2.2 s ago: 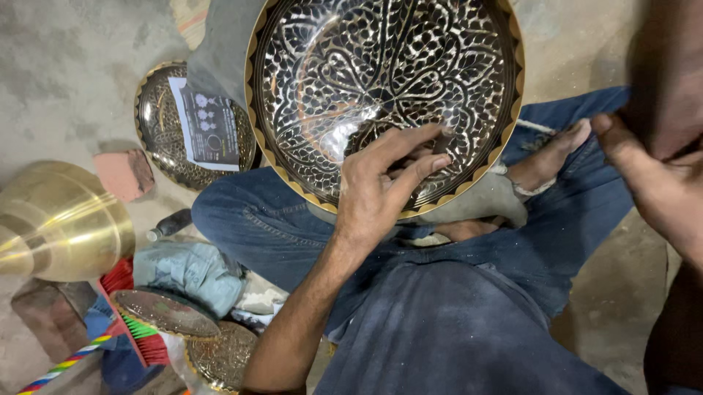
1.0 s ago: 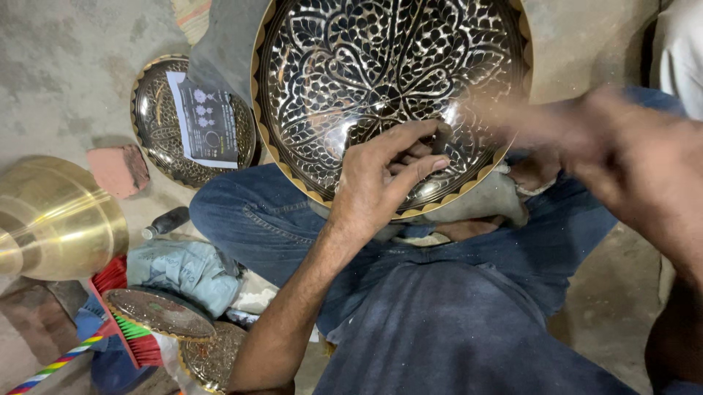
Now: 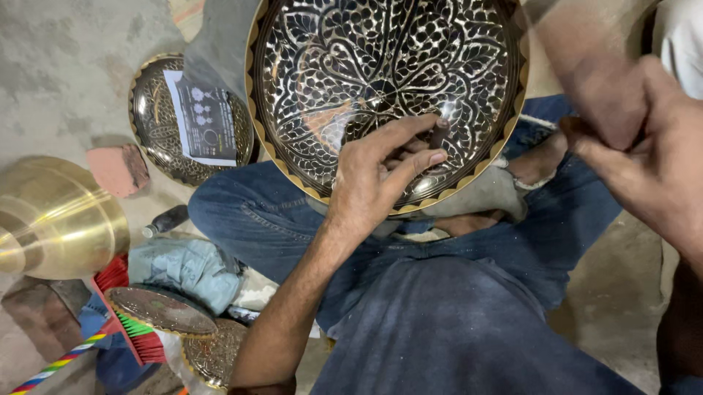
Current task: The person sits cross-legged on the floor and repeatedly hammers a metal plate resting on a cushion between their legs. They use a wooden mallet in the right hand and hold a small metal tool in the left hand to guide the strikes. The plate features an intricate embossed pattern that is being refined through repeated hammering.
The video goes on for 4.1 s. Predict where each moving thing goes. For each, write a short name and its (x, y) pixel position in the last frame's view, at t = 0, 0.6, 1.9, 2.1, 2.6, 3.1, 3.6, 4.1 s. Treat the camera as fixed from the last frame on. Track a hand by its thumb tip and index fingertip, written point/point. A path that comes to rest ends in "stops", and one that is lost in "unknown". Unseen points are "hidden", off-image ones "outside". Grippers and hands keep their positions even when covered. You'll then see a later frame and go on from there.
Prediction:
wooden block mallet: (588, 71) (543, 116) (505, 114) (497, 117) (514, 136) (515, 137) (525, 134) (527, 127)
small metal chisel: (437, 135) (438, 138) (414, 133) (415, 141) (432, 140) stops
left hand: (440, 158)/(435, 121) (438, 159)/(437, 123) (415, 155)/(411, 123) (427, 152)/(418, 120) (432, 164)/(427, 128) stops
right hand: (576, 152)/(594, 118) (562, 169)/(581, 132) (554, 152)/(557, 106) (545, 150)/(549, 103) (548, 176)/(560, 131) (563, 170)/(576, 130) stops

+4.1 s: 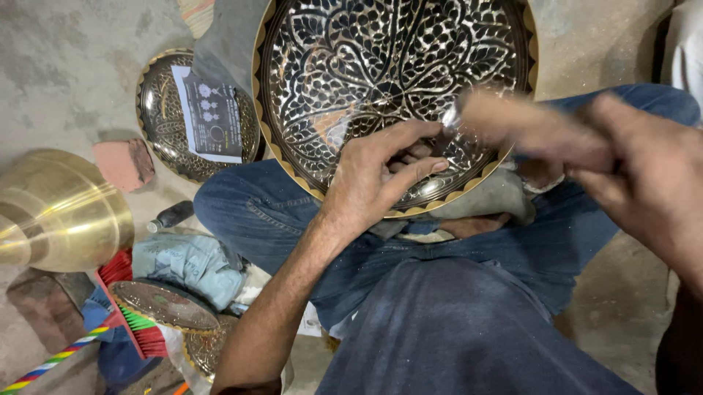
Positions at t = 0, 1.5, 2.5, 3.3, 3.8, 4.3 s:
wooden block mallet: (535, 129) (523, 139) (523, 144) (556, 118) (572, 98) (558, 97)
small metal chisel: (442, 143) (438, 143) (436, 145) (437, 144) (437, 146) (422, 135)
left hand: (440, 167)/(438, 128) (437, 167)/(438, 127) (434, 165)/(436, 125) (434, 168)/(437, 130) (432, 169)/(434, 130) (425, 158)/(427, 128)
right hand: (573, 175)/(585, 129) (569, 177)/(579, 134) (566, 180)/(580, 142) (565, 170)/(593, 144) (559, 164)/(590, 136) (517, 159)/(555, 124)

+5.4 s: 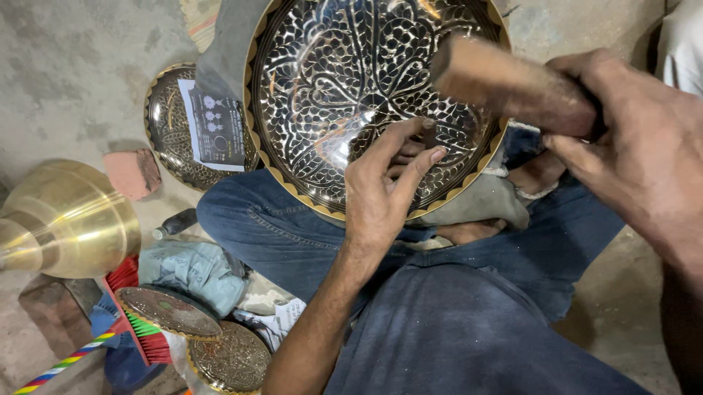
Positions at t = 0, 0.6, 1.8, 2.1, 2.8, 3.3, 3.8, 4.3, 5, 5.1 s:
wooden block mallet: (518, 90) (509, 114) (532, 88) (507, 123) (511, 128) (521, 118) (507, 131) (530, 101) (514, 126) (542, 86)
small metal chisel: (428, 135) (427, 141) (431, 139) (430, 146) (431, 147) (434, 143) (432, 149) (437, 141) (436, 148) (440, 141)
right hand: (546, 138)/(556, 66) (565, 133)/(566, 88) (553, 146)/(572, 104) (556, 158)/(569, 114) (557, 167)/(567, 122) (554, 163)/(567, 123) (551, 162)/(564, 124) (558, 133)/(572, 95) (561, 160)/(569, 113) (556, 155)/(574, 111)

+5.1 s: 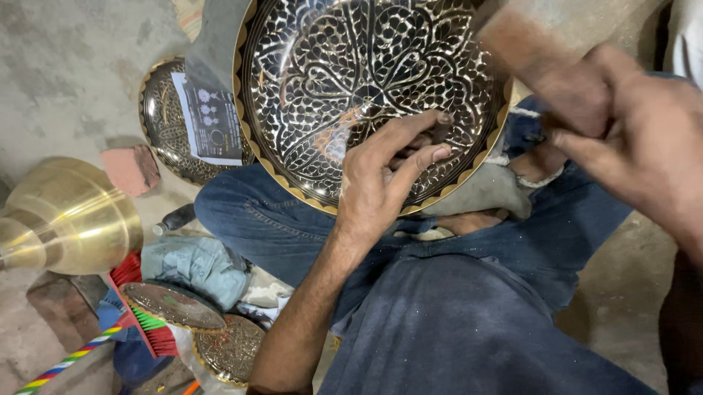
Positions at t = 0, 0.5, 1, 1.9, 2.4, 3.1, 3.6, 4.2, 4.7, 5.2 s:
large black patterned metal plate with gold rim: (372, 84) (372, 84) (381, 101) (387, 78) (382, 78) (382, 78) (382, 78) (420, 58) stops
wooden block mallet: (547, 69) (511, 107) (583, 167) (552, 46) (517, 99) (515, 106) (516, 89) (557, 74) (496, 91) (490, 75)
small metal chisel: (440, 129) (423, 135) (300, 147) (429, 123) (436, 123) (432, 130) (434, 125) (389, 114) (406, 126) (403, 125)
left hand: (438, 153)/(433, 117) (427, 153)/(419, 118) (304, 141)/(279, 127) (437, 138)/(430, 111) (438, 145)/(431, 109) (433, 145)/(427, 109) (435, 143)/(429, 109) (408, 128)/(394, 99) (413, 142)/(397, 115) (410, 141)/(395, 113)
right hand: (561, 141)/(580, 95) (546, 153)/(568, 111) (497, 165)/(516, 111) (508, 105)/(535, 77) (556, 143)/(561, 74) (564, 128)/(576, 87) (549, 141)/(572, 104) (516, 132)/(546, 114) (550, 133)/(555, 65) (548, 106)/(546, 42)

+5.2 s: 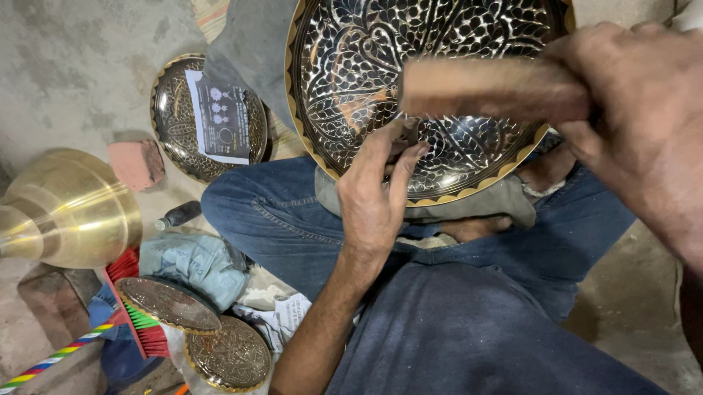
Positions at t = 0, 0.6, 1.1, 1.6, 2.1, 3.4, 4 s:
wooden block mallet: (497, 89) (487, 115) (532, 60) (499, 123) (527, 90) (614, 100) (493, 148)
small metal chisel: (410, 133) (409, 142) (410, 136) (406, 144) (411, 138) (411, 136) (400, 148)
right hand: (552, 121)/(552, 60) (547, 132)/(561, 87) (546, 124)/(573, 43) (558, 166)/(559, 104) (546, 164)/(558, 111) (564, 160)/(564, 126) (552, 187)/(563, 141)

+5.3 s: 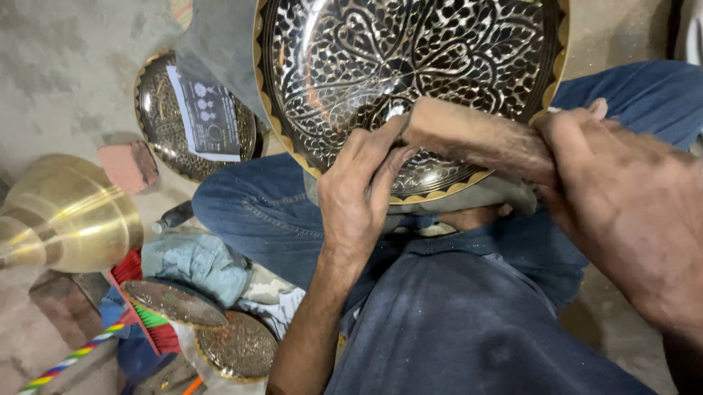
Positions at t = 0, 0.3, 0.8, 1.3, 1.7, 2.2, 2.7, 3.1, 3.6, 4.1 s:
large black patterned metal plate with gold rim: (410, 57) (410, 57) (413, 55) (378, 67) stops
wooden block mallet: (483, 139) (496, 124) (561, 90) (540, 25) (521, 74) (502, 94) (510, 61) (501, 69) (516, 62) (515, 62)
small metal chisel: (401, 139) (410, 133) (351, 141) (414, 111) (416, 115) (421, 117) (413, 119) (410, 120) stops
left hand: (406, 152)/(398, 115) (409, 153)/(402, 115) (371, 147)/(358, 118) (427, 130)/(413, 99) (425, 136)/(410, 105) (426, 136)/(415, 103) (420, 138)/(409, 107) (413, 140)/(403, 109) stops
right hand: (535, 175)/(555, 133) (537, 177)/(557, 140) (522, 149)/(575, 108) (517, 79)/(557, 27) (554, 135)/(579, 59) (545, 143)/(550, 78) (547, 123)/(559, 69) (545, 131)/(561, 77) (547, 131)/(565, 68) (545, 136)/(558, 74)

